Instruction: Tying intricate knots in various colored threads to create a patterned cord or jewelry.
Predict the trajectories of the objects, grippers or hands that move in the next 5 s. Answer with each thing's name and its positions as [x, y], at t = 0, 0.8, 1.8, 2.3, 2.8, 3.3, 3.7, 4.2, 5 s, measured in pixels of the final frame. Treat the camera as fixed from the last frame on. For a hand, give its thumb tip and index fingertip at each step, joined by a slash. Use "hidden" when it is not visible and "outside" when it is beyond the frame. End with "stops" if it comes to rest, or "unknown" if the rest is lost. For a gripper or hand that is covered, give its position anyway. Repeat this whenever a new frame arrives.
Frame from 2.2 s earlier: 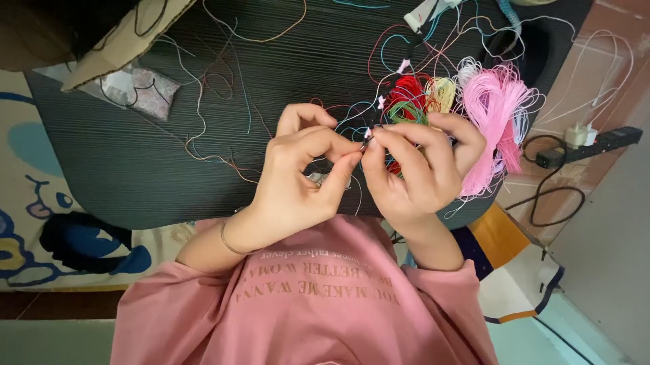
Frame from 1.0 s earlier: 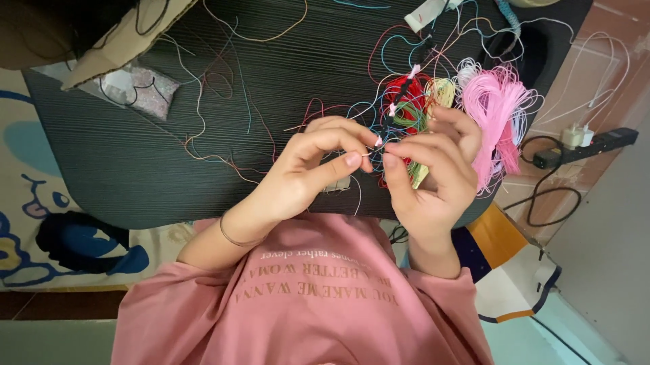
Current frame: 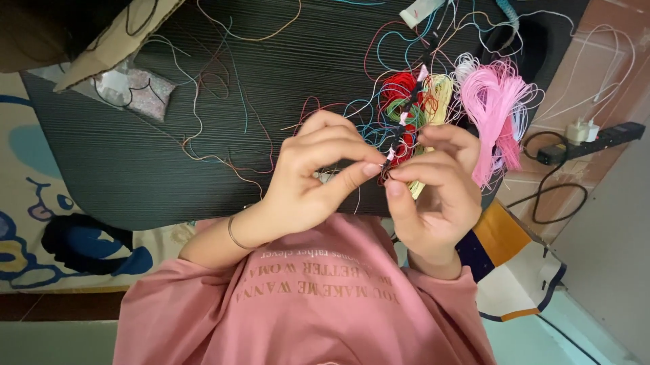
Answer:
black and pink knotted cord: [403, 119] [402, 118] [390, 103] [381, 108] [381, 112] [388, 117] [405, 137] [409, 144] [408, 143]
left hand: [377, 167]/[381, 162] [375, 176]/[373, 173] [368, 161]/[363, 158] [361, 178]/[360, 179] [356, 180]/[357, 177] [353, 172]/[363, 173] [365, 192]/[393, 185] [370, 198]/[399, 189] [372, 206]/[390, 193]
right hand: [394, 176]/[394, 176] [394, 173]/[395, 180] [392, 150]/[384, 152] [366, 172]/[372, 184] [361, 158]/[364, 162] [379, 160]/[379, 164] [384, 213]/[389, 204] [387, 210]/[385, 209] [416, 200]/[411, 194]

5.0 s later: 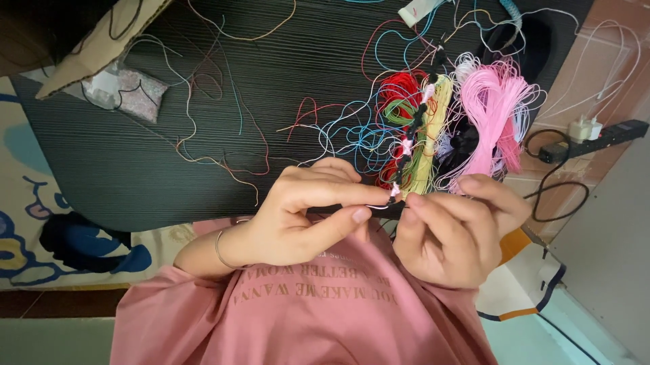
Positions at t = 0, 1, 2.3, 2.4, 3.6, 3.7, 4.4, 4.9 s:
black and pink knotted cord: [407, 146] [399, 128] [392, 129] [392, 130] [399, 142] [400, 141] [395, 139] [391, 130]
left hand: [369, 211]/[389, 197] [359, 193]/[368, 189] [358, 185]/[370, 199] [358, 186]/[372, 199] [365, 206]/[360, 209] [364, 202]/[359, 206] [361, 198]/[367, 204] [358, 189]/[371, 177]
right hand: [415, 204]/[410, 198] [377, 187]/[373, 174] [364, 181]/[369, 183] [361, 181]/[367, 185] [428, 197]/[414, 191] [431, 193]/[418, 185] [454, 165]/[446, 154] [389, 166]/[385, 161]

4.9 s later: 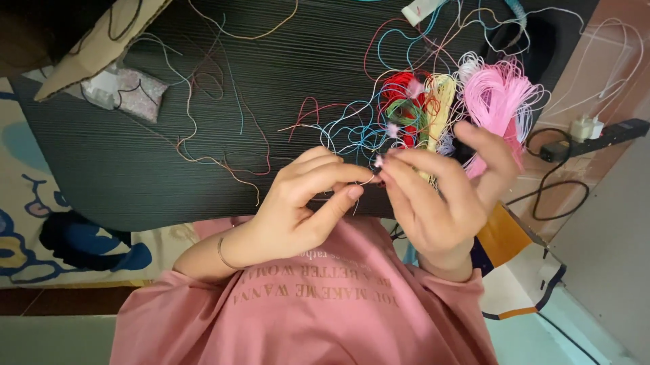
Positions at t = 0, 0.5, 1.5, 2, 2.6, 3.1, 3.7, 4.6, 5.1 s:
black and pink knotted cord: [392, 130] [402, 133] [409, 141] [391, 122] [404, 122] [392, 115] stops
left hand: [358, 190]/[371, 177] [370, 195]/[374, 177] [378, 188]/[385, 186] [368, 174]/[375, 178] [372, 183]/[375, 180] [373, 162]/[357, 172] [370, 179]/[367, 181] [363, 197]/[372, 200] [346, 228]/[353, 230]
right hand: [390, 166]/[386, 160] [387, 193]/[390, 178] [398, 192]/[394, 195] [390, 159]/[384, 159] [394, 183]/[391, 182] [388, 165]/[378, 159] [397, 166]/[394, 161] [394, 182]/[368, 164] [367, 182]/[368, 194]

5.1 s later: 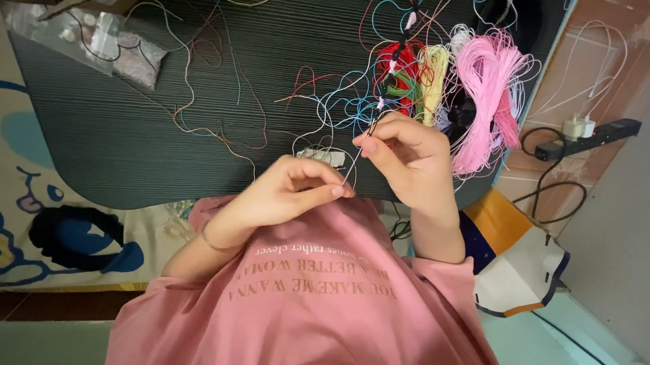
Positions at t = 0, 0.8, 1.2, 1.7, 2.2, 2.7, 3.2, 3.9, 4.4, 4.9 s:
black and pink knotted cord: [392, 67] [394, 69] [390, 70] [388, 72] [381, 63] [377, 69] [379, 58] [379, 58] [385, 63] [382, 64]
left hand: [343, 191]/[350, 194] [360, 145]/[370, 123] [356, 135]/[369, 116] [350, 138]/[371, 114] [354, 128]/[370, 96] [350, 124]/[364, 109] [356, 129]/[367, 101] [347, 121]/[369, 91] [350, 123]/[374, 102] [349, 129]/[365, 96]
right hand: [364, 139]/[364, 154] [364, 138]/[363, 144] [365, 135]/[367, 136] [359, 134]/[362, 133] [355, 123]/[356, 124] [354, 123]/[356, 121] [361, 115]/[358, 121] [387, 81]/[384, 80] [403, 81]/[397, 81] [361, 131]/[362, 132]

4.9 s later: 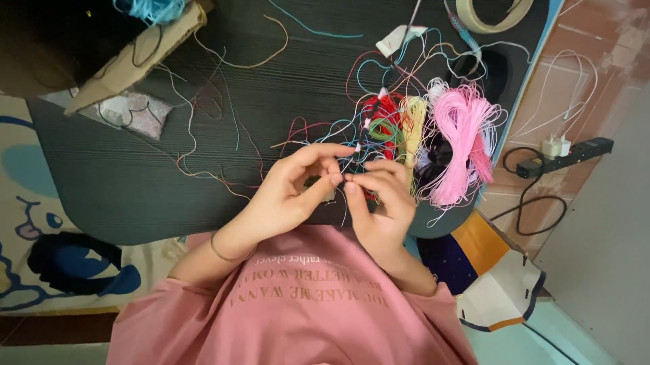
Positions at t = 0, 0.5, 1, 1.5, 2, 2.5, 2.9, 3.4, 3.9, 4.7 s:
black and pink knotted cord: [367, 123] [369, 124] [358, 151] [356, 152] [358, 149] [361, 151] [357, 150] [355, 147] [355, 147] [359, 126]
left hand: [339, 178]/[352, 150] [347, 197]/[355, 198] [335, 222]/[338, 226] [330, 238]/[329, 242] [321, 252]/[325, 254] [328, 228]/[333, 216] [341, 220]/[343, 221] [338, 218]/[339, 205] [340, 218]/[341, 200] [338, 222]/[332, 216]
right hand: [349, 179]/[351, 180] [329, 205]/[335, 202] [338, 195]/[342, 196] [331, 216]/[340, 219] [328, 224]/[337, 228] [327, 232]/[336, 234] [327, 230]/[324, 229] [319, 242]/[321, 235] [322, 253]/[323, 248] [373, 236]/[370, 236]

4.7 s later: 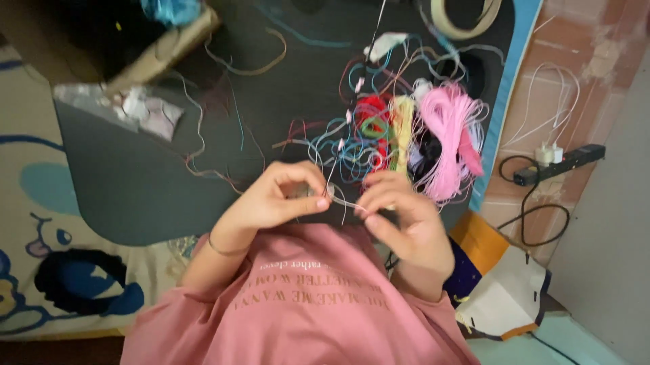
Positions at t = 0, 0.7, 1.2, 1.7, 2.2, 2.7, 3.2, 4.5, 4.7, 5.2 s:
left hand: [333, 209]/[328, 204] [325, 197]/[317, 198] [338, 164]/[343, 145] [343, 179]/[341, 183] [335, 157]/[337, 156] [335, 177]/[334, 181] [336, 182]/[332, 191] [326, 149]/[329, 160] [327, 150]/[330, 160] [336, 167]/[337, 166]
right hand: [366, 216]/[363, 217] [335, 159]/[336, 160] [348, 152]/[348, 152] [348, 151]/[347, 156] [360, 174]/[365, 178] [333, 174]/[337, 170] [338, 168]/[343, 169] [336, 160]/[333, 153] [344, 154]/[333, 150] [383, 162]/[378, 162]

